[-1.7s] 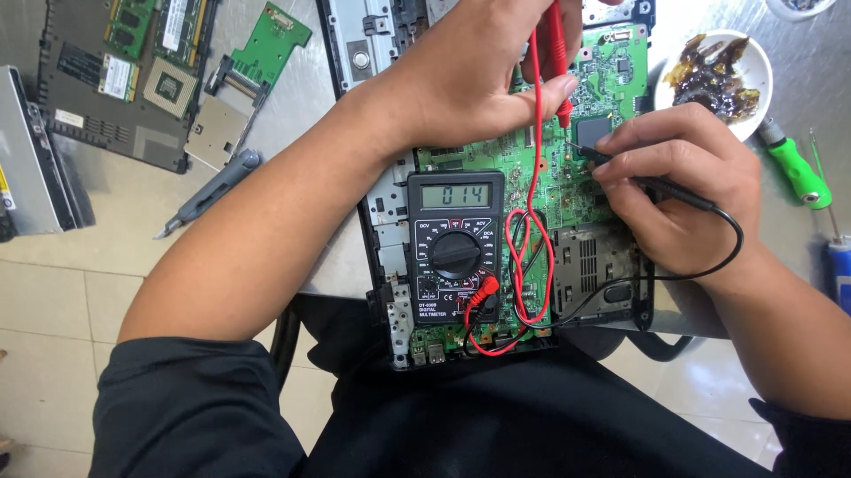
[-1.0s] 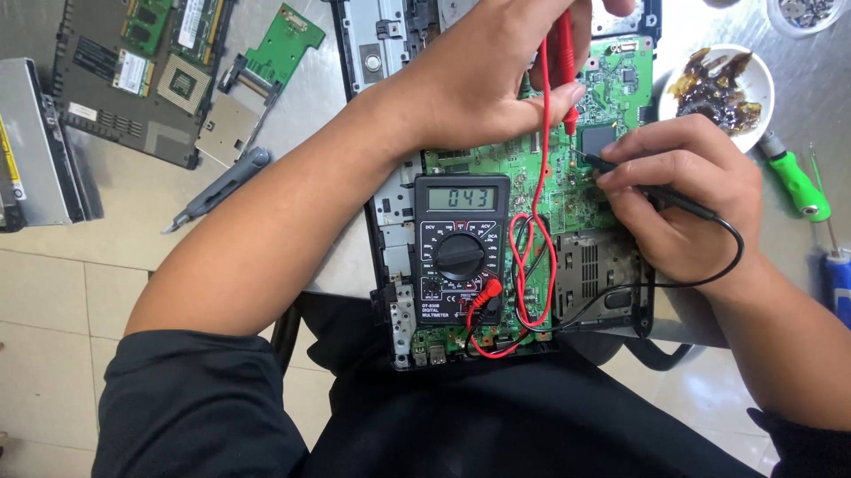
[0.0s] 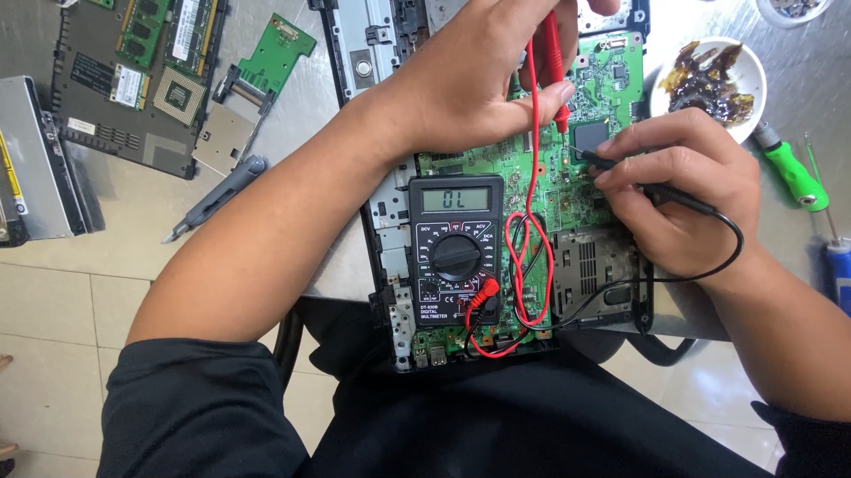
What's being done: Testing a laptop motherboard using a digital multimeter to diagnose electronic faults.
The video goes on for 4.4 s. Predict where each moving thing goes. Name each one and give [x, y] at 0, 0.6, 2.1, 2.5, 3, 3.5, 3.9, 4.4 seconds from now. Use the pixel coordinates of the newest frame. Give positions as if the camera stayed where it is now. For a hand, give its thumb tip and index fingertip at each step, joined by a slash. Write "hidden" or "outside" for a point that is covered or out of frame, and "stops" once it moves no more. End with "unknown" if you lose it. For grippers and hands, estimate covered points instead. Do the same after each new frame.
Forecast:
black multimeter probe: [644, 182] [641, 181] [642, 175] [646, 180] [648, 176] [643, 172] outside [783, 139]
left hand: [571, 87]/[599, 24] [575, 81]/[602, 18] [574, 82]/[600, 18] [568, 90]/[605, 20] [571, 94]/[608, 28] [571, 94]/[590, 47] [574, 91]/[579, 58] [572, 94]/[576, 62]
right hand: [602, 167]/[607, 183] [604, 163]/[603, 181] [602, 164]/[606, 169] [604, 164]/[605, 170] [605, 161]/[604, 159] [602, 163]/[618, 148] [841, 118]/outside [741, 116]/[758, 102]

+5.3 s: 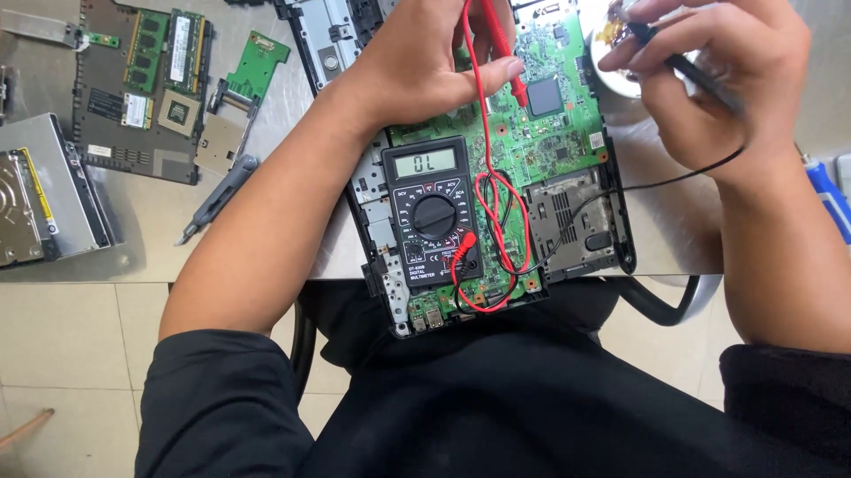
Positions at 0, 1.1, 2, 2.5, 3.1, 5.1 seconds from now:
red multimeter probe: [504, 50] [506, 45] [507, 47] [507, 48] [508, 44] [531, 42]
black multimeter probe: [685, 65] [620, 137] [619, 137] [608, 146] [581, 157] [569, 166]
left hand: [517, 66]/[507, 46] [526, 60]/[509, 26] [520, 64]/[508, 25] [519, 73]/[507, 25] [518, 70]/[504, 20] [541, 68]/outside
right hand: [649, 56]/[646, 75] [564, 129]/[581, 134] [556, 137]/[575, 132] [558, 143]/[571, 136] [547, 152]/[565, 139] [553, 148]/[560, 154]

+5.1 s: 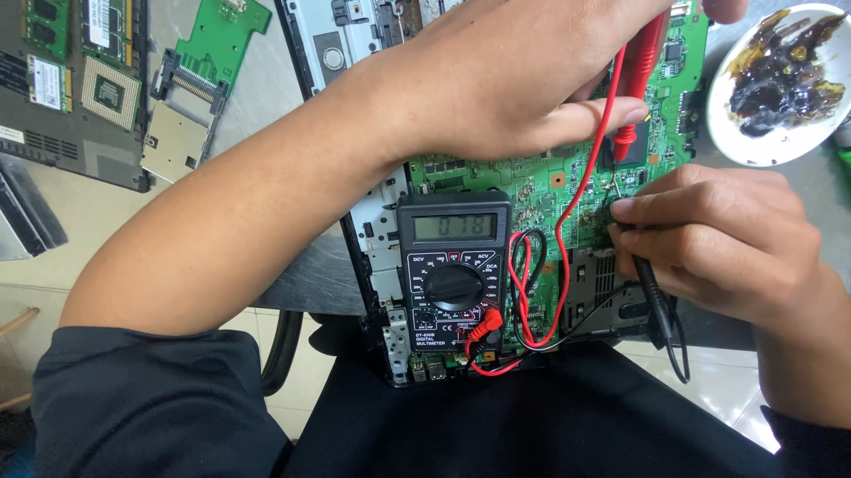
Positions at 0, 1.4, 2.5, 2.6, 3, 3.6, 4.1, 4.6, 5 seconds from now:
black multimeter probe: [644, 272] [646, 272] [660, 272] [660, 273] [695, 267] [699, 250] stops
left hand: [638, 113]/[697, 24] [634, 117]/[695, 28] [630, 115]/[713, 26] [630, 116]/[711, 27] [643, 122]/[724, 30] [626, 134]/[726, 50] stops
right hand: [631, 246]/[634, 244] [619, 235]/[629, 239] [614, 226]/[635, 235] [615, 222]/[634, 235] [640, 232]/[666, 232] [639, 213]/[670, 224] stops

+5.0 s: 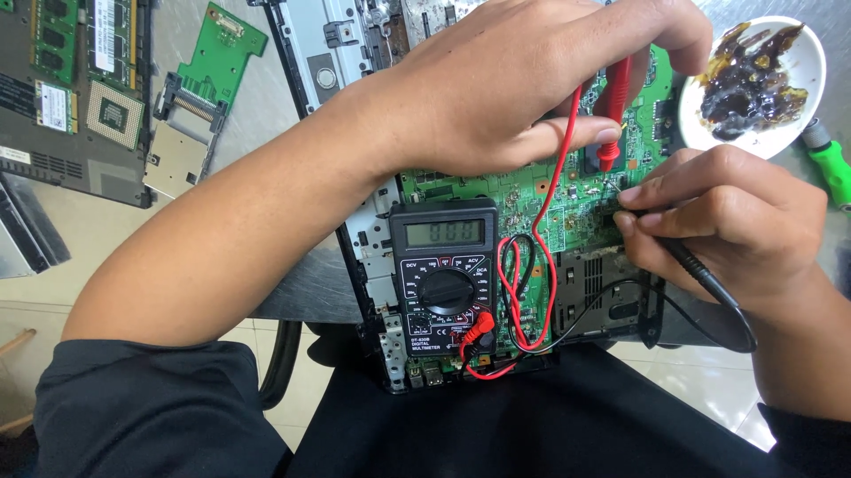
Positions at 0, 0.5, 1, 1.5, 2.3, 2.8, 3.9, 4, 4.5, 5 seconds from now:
red multimeter probe: [616, 98] [616, 99] [615, 98] [616, 98] [617, 97] [629, 101] [632, 207] [632, 188] [644, 136] [624, 55]
black multimeter probe: [675, 248] [675, 248] [673, 249] [674, 249] [675, 248] [736, 235] [731, 247] [741, 248] [842, 232] [740, 198]
left hand: [600, 140]/[678, 66] [604, 141]/[678, 68] [603, 136]/[678, 65] [610, 137]/[677, 68] [606, 138]/[675, 66] [635, 133]/[696, 83] [654, 247]/[679, 215] [656, 221]/[655, 205] [674, 139]/[662, 145] [659, 73]/[655, 20]
right hand: [619, 216]/[648, 226] [617, 214]/[649, 226] [618, 216]/[645, 225] [618, 217]/[645, 226] [619, 214]/[648, 227] [678, 182]/[703, 194] [673, 179]/[695, 155] [680, 184]/[712, 145] outside/[850, 123] [700, 125]/[678, 130]

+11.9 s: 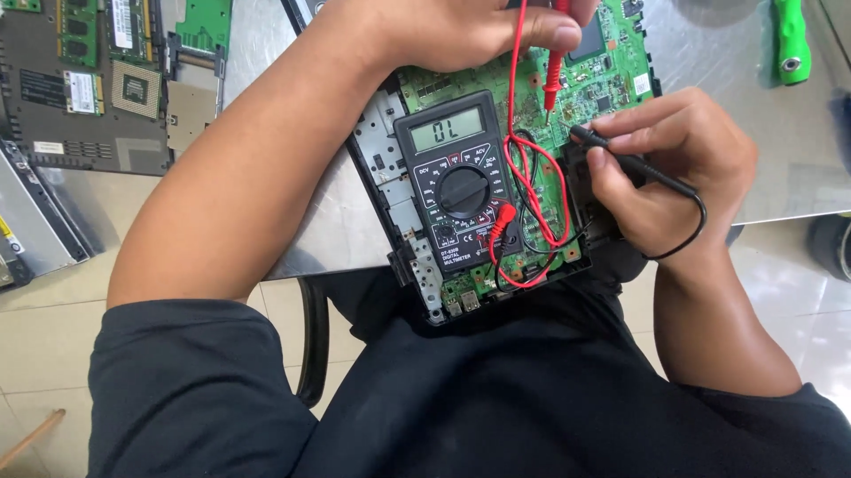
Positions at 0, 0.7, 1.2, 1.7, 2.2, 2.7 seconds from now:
right hand: [593, 143]/[626, 154] [583, 149]/[611, 161] [580, 150]/[611, 164] [586, 148]/[613, 162] [591, 143]/[622, 157] [594, 143]/[621, 157]

